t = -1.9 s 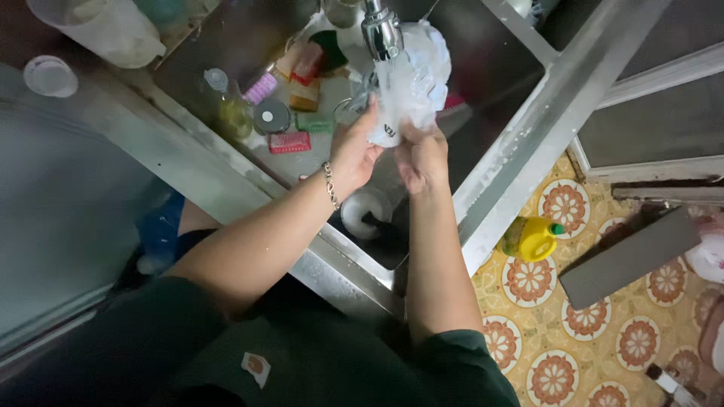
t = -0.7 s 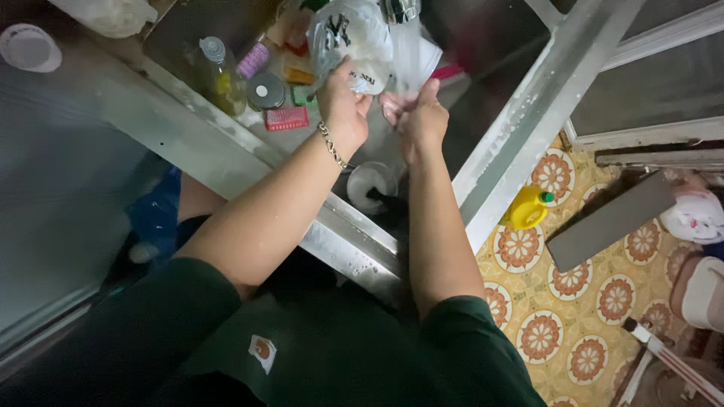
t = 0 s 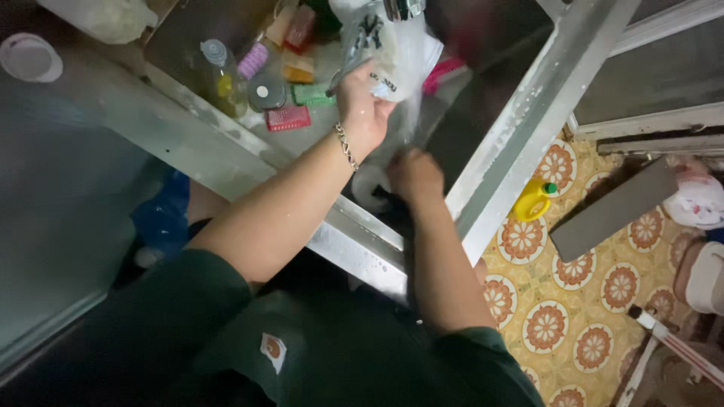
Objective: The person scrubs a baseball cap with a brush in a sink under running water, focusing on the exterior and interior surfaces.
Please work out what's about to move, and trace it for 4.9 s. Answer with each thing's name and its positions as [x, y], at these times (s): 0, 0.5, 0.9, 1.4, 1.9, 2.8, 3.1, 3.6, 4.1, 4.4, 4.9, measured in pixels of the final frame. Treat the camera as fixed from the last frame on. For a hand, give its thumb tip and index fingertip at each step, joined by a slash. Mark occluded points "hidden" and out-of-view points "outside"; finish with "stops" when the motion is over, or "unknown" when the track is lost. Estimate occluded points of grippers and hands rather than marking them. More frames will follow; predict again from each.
cream baseball cap: [379, 51] [398, 58] [347, 80] [342, 93] [358, 88] [348, 95] [350, 96] [368, 95] [358, 96] stops
black scrubbing brush: [390, 200] [379, 193] [406, 153] [383, 131] [338, 147] [377, 114] [380, 121] [340, 142] [368, 154] [355, 167] [384, 140]
left hand: [376, 61]/[379, 53] [384, 68]/[389, 62] [331, 113]/[337, 89] [301, 99]/[328, 85] [306, 88]/[335, 89] [307, 88]/[338, 89] [307, 95]/[343, 93] [306, 88]/[335, 103] [301, 95]/[347, 91] [298, 95]/[340, 90] [313, 100]/[352, 102]
right hand: [394, 164]/[401, 169] [383, 206]/[393, 197] [420, 193]/[425, 152] [392, 157]/[400, 134] [352, 179]/[357, 167] [388, 143]/[390, 128] [391, 150]/[397, 131] [355, 175]/[358, 153] [385, 182]/[389, 182] [371, 196]/[371, 175] [396, 166]/[401, 146]

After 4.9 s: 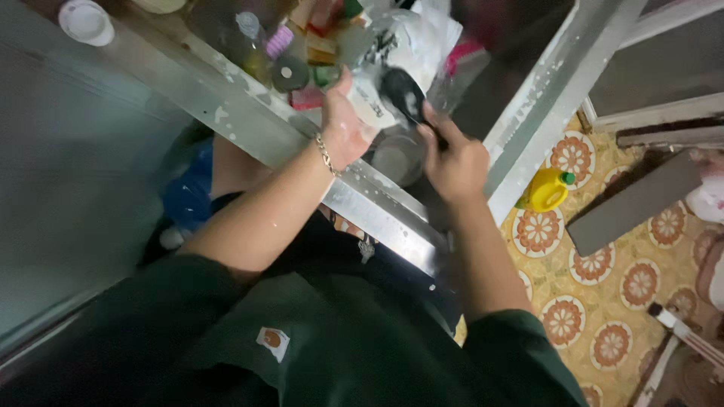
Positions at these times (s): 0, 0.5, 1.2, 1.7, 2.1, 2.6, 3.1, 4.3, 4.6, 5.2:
cream baseball cap: [390, 62] [403, 74] [418, 65] [404, 38] [444, 21] [483, 10] [472, 18] [383, 79] [383, 65] [403, 64]
black scrubbing brush: [412, 104] [383, 112] [392, 97] [502, 67] [514, 65] [539, 50] [533, 49] [434, 77] [426, 71] [409, 85]
left hand: [344, 66]/[380, 69] [349, 58]/[386, 61] [365, 72]/[391, 69] [363, 40]/[390, 33] [400, 31]/[418, 27] [455, 25]/[447, 27] [433, 32]/[434, 37] [386, 97]/[382, 89] [383, 97]/[383, 68] [389, 91]/[382, 72]
right hand: [423, 128]/[429, 107] [395, 140]/[399, 135] [404, 126]/[407, 107] [494, 91]/[487, 89] [482, 70]/[486, 92] [487, 48]/[509, 69] [479, 57]/[502, 70] [439, 106]/[441, 99] [435, 99]/[436, 101] [417, 111]/[418, 116]

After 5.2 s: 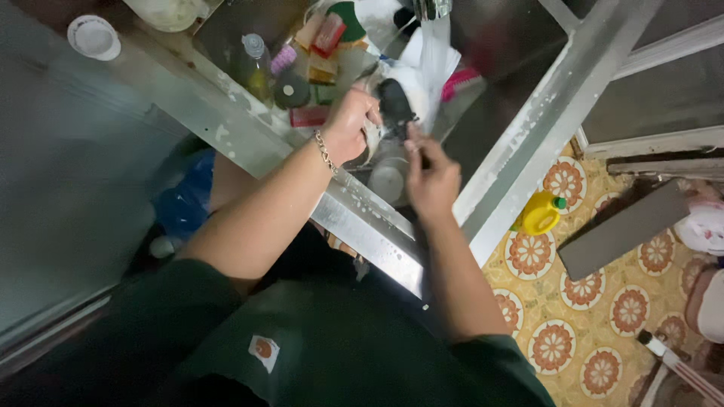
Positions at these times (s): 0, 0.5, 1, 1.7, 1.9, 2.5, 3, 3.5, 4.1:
cream baseball cap: [396, 93] [391, 119] [393, 102] [397, 87] [400, 89] [404, 87] [382, 77] [386, 87] [396, 90]
black scrubbing brush: [400, 115] [420, 93] [408, 120] [406, 121] [380, 131] [392, 99] [382, 135] [406, 121] [389, 137]
left hand: [382, 118]/[376, 99] [392, 144]/[399, 120] [369, 120]/[372, 101] [367, 72]/[384, 60] [355, 67]/[378, 89] [355, 59]/[402, 61] [345, 54]/[371, 53] [354, 72]/[376, 63] [346, 58]/[394, 59]
right hand: [408, 140]/[408, 145] [425, 119]/[423, 120] [418, 143]/[415, 145] [420, 147]/[420, 131] [391, 160]/[388, 144] [402, 132]/[402, 111] [392, 166]/[393, 149] [415, 147]/[416, 131] [399, 167]/[396, 165]

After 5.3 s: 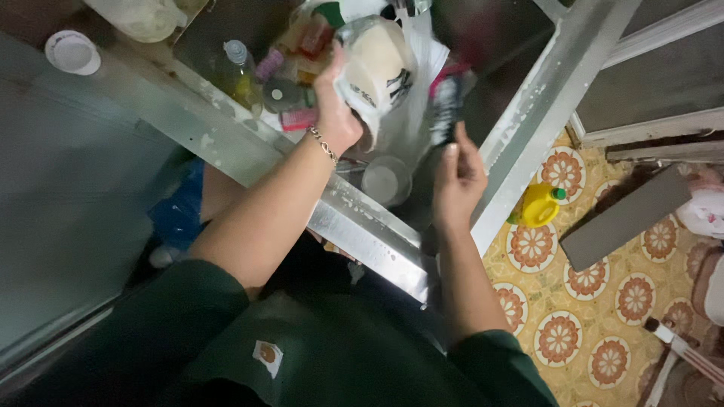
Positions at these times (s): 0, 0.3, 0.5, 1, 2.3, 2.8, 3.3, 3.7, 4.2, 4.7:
cream baseball cap: [377, 68] [414, 57] [427, 38] [457, 29] [375, 85] [379, 89] [392, 93] [347, 74] [346, 79] [351, 90]
black scrubbing brush: [446, 116] [462, 119] [474, 105] [503, 74] [398, 107] [404, 126] [383, 120] [392, 188] [416, 141] [389, 104]
left hand: [341, 42]/[368, 42] [378, 32]/[405, 33] [390, 24]/[410, 23] [411, 35]/[412, 43] [357, 135]/[343, 132] [358, 119]/[337, 119] [357, 130]/[334, 130] [334, 82]/[338, 81] [269, 69]/[316, 37] [338, 122]/[357, 87]
right hand: [453, 148]/[458, 128] [446, 108]/[445, 136] [444, 98]/[441, 100] [463, 72]/[481, 91] [412, 137]/[412, 127] [418, 147]/[418, 151] [392, 147]/[393, 145] [415, 187]/[415, 192] [435, 172]/[431, 142] [400, 131]/[402, 128]

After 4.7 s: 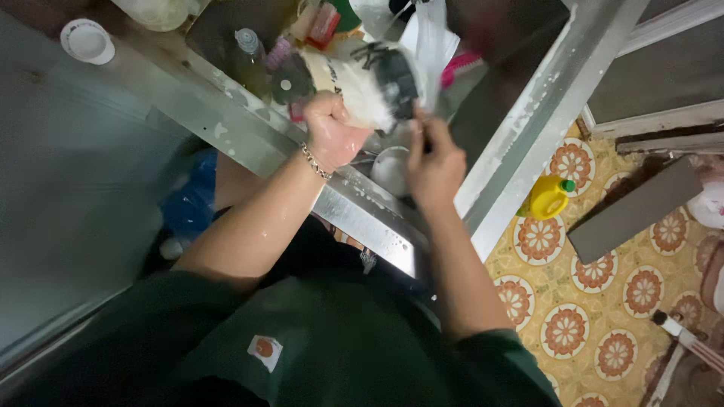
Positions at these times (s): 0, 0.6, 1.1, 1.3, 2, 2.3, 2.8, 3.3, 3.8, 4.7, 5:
cream baseball cap: [362, 81] [363, 80] [364, 85] [375, 78] [379, 100] [381, 103] [392, 99] [385, 92] [399, 95] [393, 97] [388, 94]
black scrubbing brush: [402, 95] [391, 100] [409, 94] [430, 87] [429, 94] [421, 107] [384, 122] [430, 110] [383, 119] [447, 97] [437, 105]
left hand: [349, 114]/[368, 78] [333, 117]/[350, 86] [293, 64]/[385, 47] [367, 100]/[392, 63] [367, 72]/[409, 75] [365, 72]/[415, 78] [352, 62]/[416, 81] [361, 70]/[416, 72] [354, 63]/[376, 95] [361, 67]/[416, 73] [347, 59]/[407, 62]
right hand: [412, 123]/[415, 120] [404, 129]/[403, 124] [416, 127]/[414, 121] [433, 120]/[435, 103] [437, 123]/[442, 106] [432, 133]/[435, 117] [396, 153]/[399, 134] [442, 136]/[445, 118] [397, 150]/[396, 149] [456, 125]/[457, 112] [445, 130]/[447, 115]

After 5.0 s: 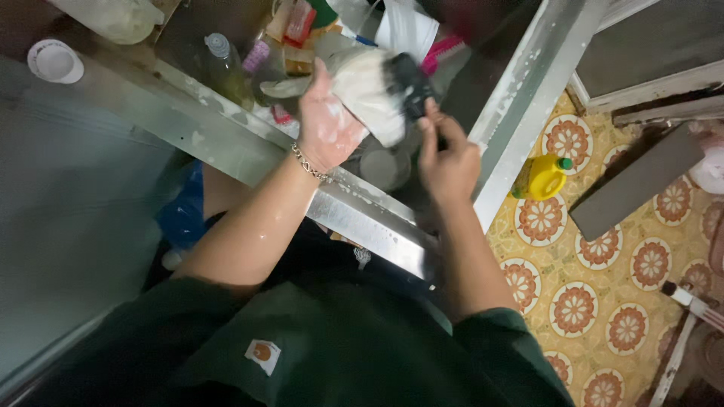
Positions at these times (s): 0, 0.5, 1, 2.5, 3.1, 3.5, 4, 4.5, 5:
cream baseball cap: [364, 88] [373, 74] [381, 94] [362, 86] [363, 81] [366, 80] [401, 46] [432, 19] [426, 34]
black scrubbing brush: [415, 95] [406, 110] [373, 108] [396, 105] [390, 124] [397, 120] [472, 73] stops
left hand: [318, 57]/[381, 54] [363, 79]/[370, 64] [339, 65]/[391, 67] [346, 66]/[394, 66] [327, 62]/[379, 62] [332, 58]/[380, 58] [362, 14]/[406, 14] [427, 2]/[429, 9] [394, 2]/[416, 21]
right hand: [425, 120]/[427, 105] [420, 140]/[417, 139] [388, 140]/[391, 129] [410, 131]/[410, 118] [406, 148]/[409, 146] [414, 147]/[413, 136] [456, 74]/[455, 106] [449, 48]/[437, 59] [438, 67]/[440, 70]

